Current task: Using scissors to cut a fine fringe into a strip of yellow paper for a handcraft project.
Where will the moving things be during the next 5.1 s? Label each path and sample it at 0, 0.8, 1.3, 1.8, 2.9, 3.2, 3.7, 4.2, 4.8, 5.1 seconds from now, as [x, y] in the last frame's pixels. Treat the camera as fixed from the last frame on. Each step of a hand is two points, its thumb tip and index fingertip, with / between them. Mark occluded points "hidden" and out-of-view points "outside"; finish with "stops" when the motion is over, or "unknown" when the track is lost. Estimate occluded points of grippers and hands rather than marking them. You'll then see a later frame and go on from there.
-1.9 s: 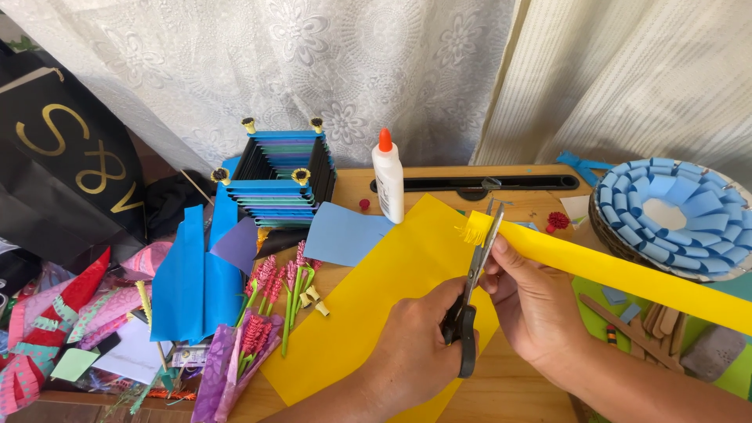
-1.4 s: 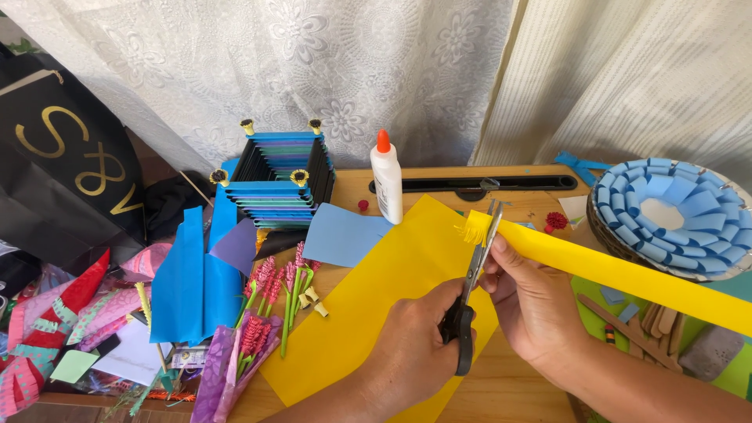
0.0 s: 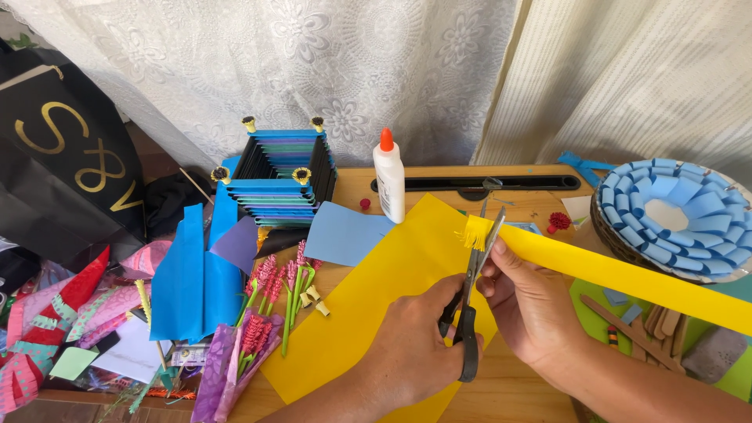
long yellow paper strip: [611, 271] [615, 272] [613, 272] [613, 273] [615, 273] [615, 273] [615, 274] [616, 274] [617, 249] [606, 257]
left hand: [476, 343]/[478, 299] [474, 337]/[478, 307] [478, 344]/[479, 301] [475, 338]/[480, 299] [475, 341]/[479, 305] [477, 342]/[480, 302] [474, 337]/[481, 299] [471, 335]/[481, 300] [468, 327]/[472, 300] [465, 334]/[475, 276]
right hand: [493, 243]/[504, 240] [495, 243]/[502, 240] [493, 245]/[503, 239] [494, 243]/[506, 240] [498, 243]/[504, 237] [498, 245]/[504, 240] [497, 241]/[502, 235] [496, 240]/[502, 236] [511, 232]/[511, 219] [500, 246]/[506, 232]

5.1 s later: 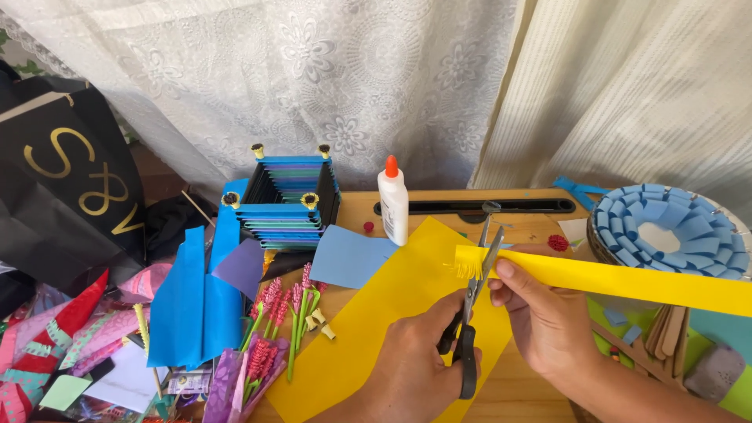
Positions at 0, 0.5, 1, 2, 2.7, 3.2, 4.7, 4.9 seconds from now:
black-handled scissors: [469, 305] [467, 304] [471, 311] [475, 312] [469, 308] [393, 254] [387, 241] [413, 241]
long yellow paper strip: [605, 278] [600, 285] [609, 286] [613, 289] [611, 277] [595, 293] [574, 282] [588, 290]
left hand: [472, 355]/[480, 297] [471, 354]/[479, 300] [482, 363]/[482, 297] [487, 368]/[486, 306] [484, 362]/[480, 318] [446, 291]/[421, 253] [421, 283]/[407, 238] [441, 287]/[429, 245]
right hand: [502, 267]/[508, 254] [493, 277]/[498, 262] [504, 270]/[505, 261] [514, 263]/[517, 242] [505, 259]/[518, 249] [482, 289]/[488, 276] [498, 277]/[474, 250] [487, 293]/[464, 264]

